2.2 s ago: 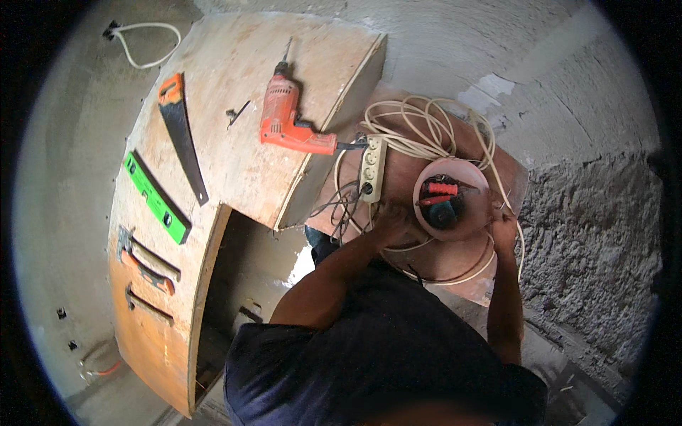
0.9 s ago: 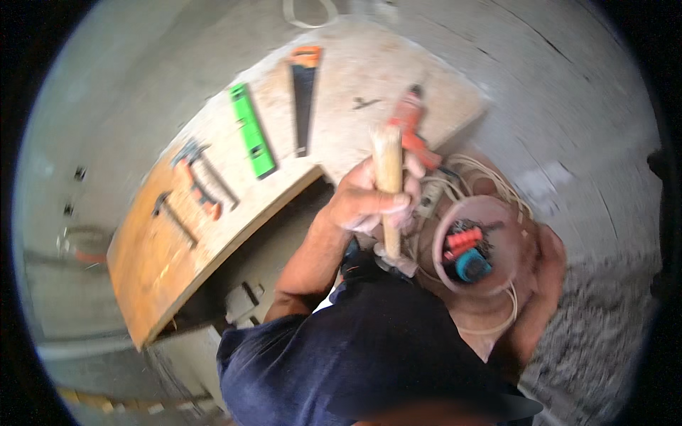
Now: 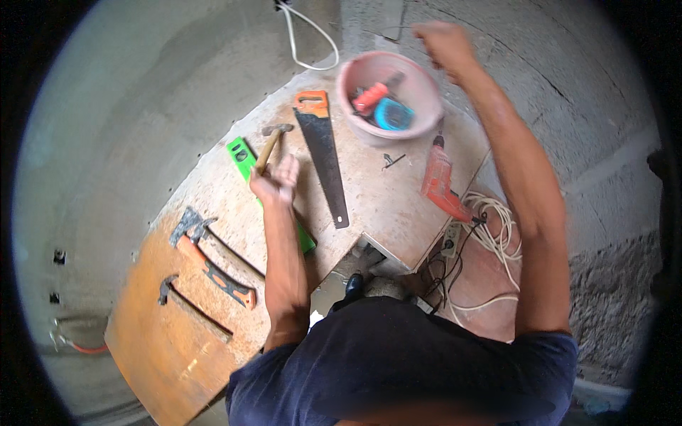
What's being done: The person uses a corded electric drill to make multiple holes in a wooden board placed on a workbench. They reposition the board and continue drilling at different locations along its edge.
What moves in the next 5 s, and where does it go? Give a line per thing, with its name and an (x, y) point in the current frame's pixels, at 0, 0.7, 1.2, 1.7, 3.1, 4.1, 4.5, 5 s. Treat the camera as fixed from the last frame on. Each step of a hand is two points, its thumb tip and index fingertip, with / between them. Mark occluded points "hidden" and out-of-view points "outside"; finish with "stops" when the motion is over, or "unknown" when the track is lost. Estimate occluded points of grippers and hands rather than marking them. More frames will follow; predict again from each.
orange corded electric drill: (438, 181) (438, 178) (433, 176) (535, 231) (556, 309) (465, 212) stops
pink plastic bucket of tools: (390, 98) (354, 91) stops
hammer with light wooden handle: (266, 152) (275, 160) (271, 166) stops
coiled white extension cord with power strip: (482, 226) (482, 226) (482, 226) (482, 226) (528, 259) (523, 260) stops
left hand: (250, 168)/(270, 158) (281, 192)/(295, 189) (393, 213)/(400, 214) (446, 277)/(446, 271) (515, 241)/(508, 236) (418, 257)/(420, 235) (425, 269)/(425, 249) (421, 260)/(424, 240)
right hand: (415, 28)/(418, 40) (428, 195)/(448, 166) (433, 209)/(447, 194) (520, 264)/(543, 245) (540, 335)/(561, 322) (467, 232)/(475, 221) (470, 228)/(477, 216) (471, 226)/(477, 214)

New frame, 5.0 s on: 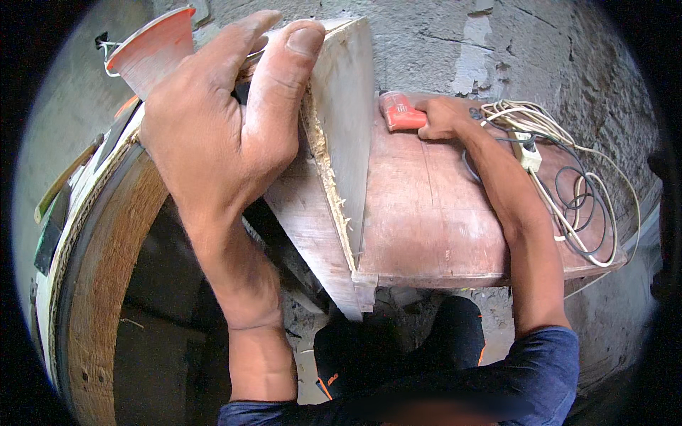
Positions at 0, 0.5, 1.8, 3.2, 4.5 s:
left hand: (296, 34)/(274, 19) (296, 33)/(273, 16) (317, 48)/(284, 48) (318, 61)/(276, 53) (313, 51)/(265, 49)
right hand: (428, 130)/(422, 114) (426, 131)/(423, 113) (413, 126)/(404, 106) (411, 125)/(402, 105) (409, 113)/(402, 94)

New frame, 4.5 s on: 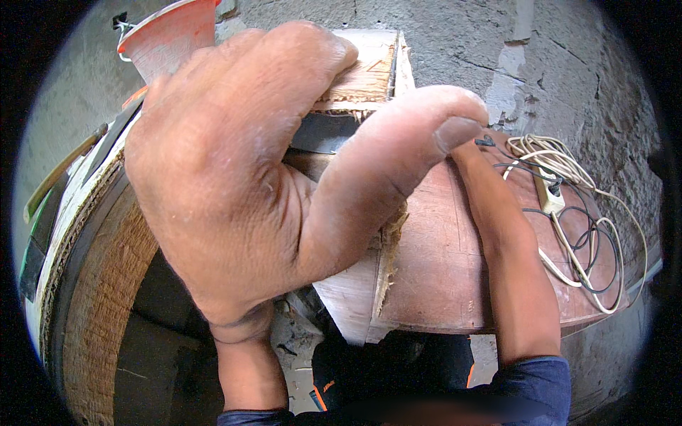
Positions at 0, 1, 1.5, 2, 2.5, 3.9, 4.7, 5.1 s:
orange corded electric drill: hidden (425, 134) (441, 149) (454, 145) (448, 142) stops
left hand: (418, 83)/(327, 56) (419, 89)/(332, 77) (444, 98)/(330, 92) (451, 87)/(339, 108) (455, 105)/(323, 97) (445, 79)/(354, 94) (454, 83)/(384, 89) (450, 86)/(385, 77)
right hand: (436, 140)/(430, 118) (445, 146)/(431, 121) (466, 167)/(451, 135) (477, 159)/(462, 128) (472, 159)/(458, 131) (470, 155)/(458, 130) (468, 156)/(457, 130) (465, 153)/(455, 131)

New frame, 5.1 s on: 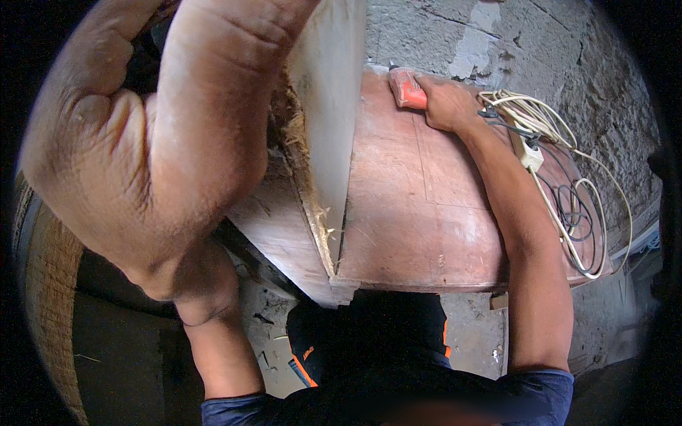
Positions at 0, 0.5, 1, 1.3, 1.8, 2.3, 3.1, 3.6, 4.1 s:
orange corded electric drill: (408, 91) (397, 83) (398, 82) (399, 81) (400, 80) (405, 86) (407, 92) (406, 112) (404, 112)
left hand: outside outside outside outside outside/(238, 9) outside outside/(236, 3) outside (238, 0)/outside
right hand: (432, 104)/(421, 81) (420, 101)/(410, 76) (421, 94)/(409, 68) (422, 91)/(409, 66) (422, 92)/(408, 67) (429, 99)/(415, 74) (432, 109)/(415, 80) (435, 132)/(417, 98) (432, 132)/(413, 104)

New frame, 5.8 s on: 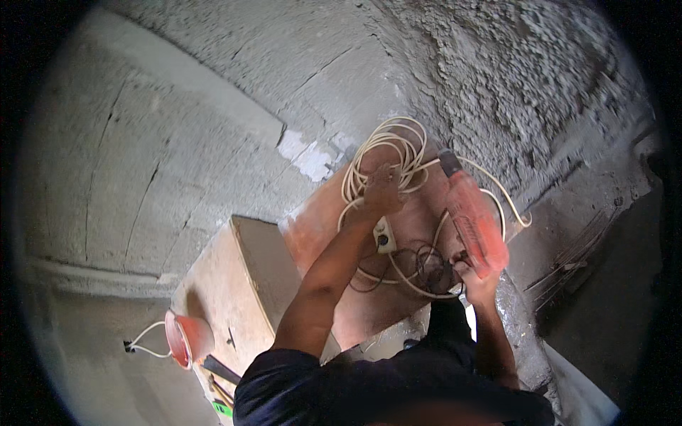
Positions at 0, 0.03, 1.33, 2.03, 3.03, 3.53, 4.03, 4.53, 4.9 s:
orange corded electric drill: (475, 224) (479, 221) (436, 178) (433, 166) (425, 165) stops
coiled white extension cord with power strip: (386, 165) (386, 162) (355, 219) stops
left hand: (402, 199)/(394, 170) (406, 194)/(396, 165) (406, 209)/(400, 187) (424, 207)/(421, 190) (419, 210)/(414, 189) (426, 207)/(418, 185) (429, 210)/(424, 186) (429, 208)/(424, 188) (428, 209)/(426, 192)
right hand: (463, 270)/(468, 243) (466, 267)/(470, 240) (443, 190)/(435, 186) (447, 169)/(433, 167) (436, 168)/(425, 164) (440, 166)/(426, 164) (441, 167)/(427, 165) (437, 167)/(424, 164) (450, 164)/(425, 163)

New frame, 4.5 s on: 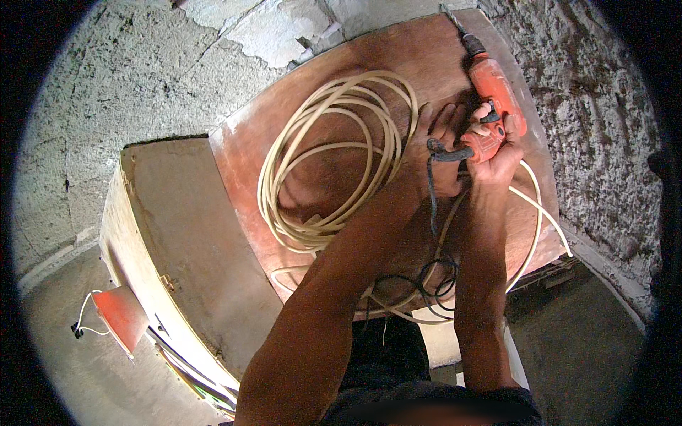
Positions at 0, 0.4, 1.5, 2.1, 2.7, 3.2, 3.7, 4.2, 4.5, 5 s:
orange corded electric drill: (496, 100) (497, 101) (502, 96) (496, 92) (475, 69) (467, 56) (472, 63) (464, 53) (489, 87) (515, 95)
left hand: (470, 165)/(473, 131) (467, 165)/(473, 139) (456, 164)/(468, 139) (454, 171)/(464, 143) (449, 162)/(450, 138) (447, 158)/(449, 135) (450, 141)/(447, 118) (458, 137)/(452, 111) (451, 144)/(453, 124) (449, 164)/(460, 134)
right hand: (515, 116)/(493, 98) (534, 123)/(496, 99) (534, 122)/(497, 108) (531, 120)/(493, 102) (515, 95)/(467, 77) (504, 79)/(464, 63) (503, 79)/(466, 65) (496, 71)/(459, 54) (526, 110)/(493, 88) (547, 124)/(515, 96)

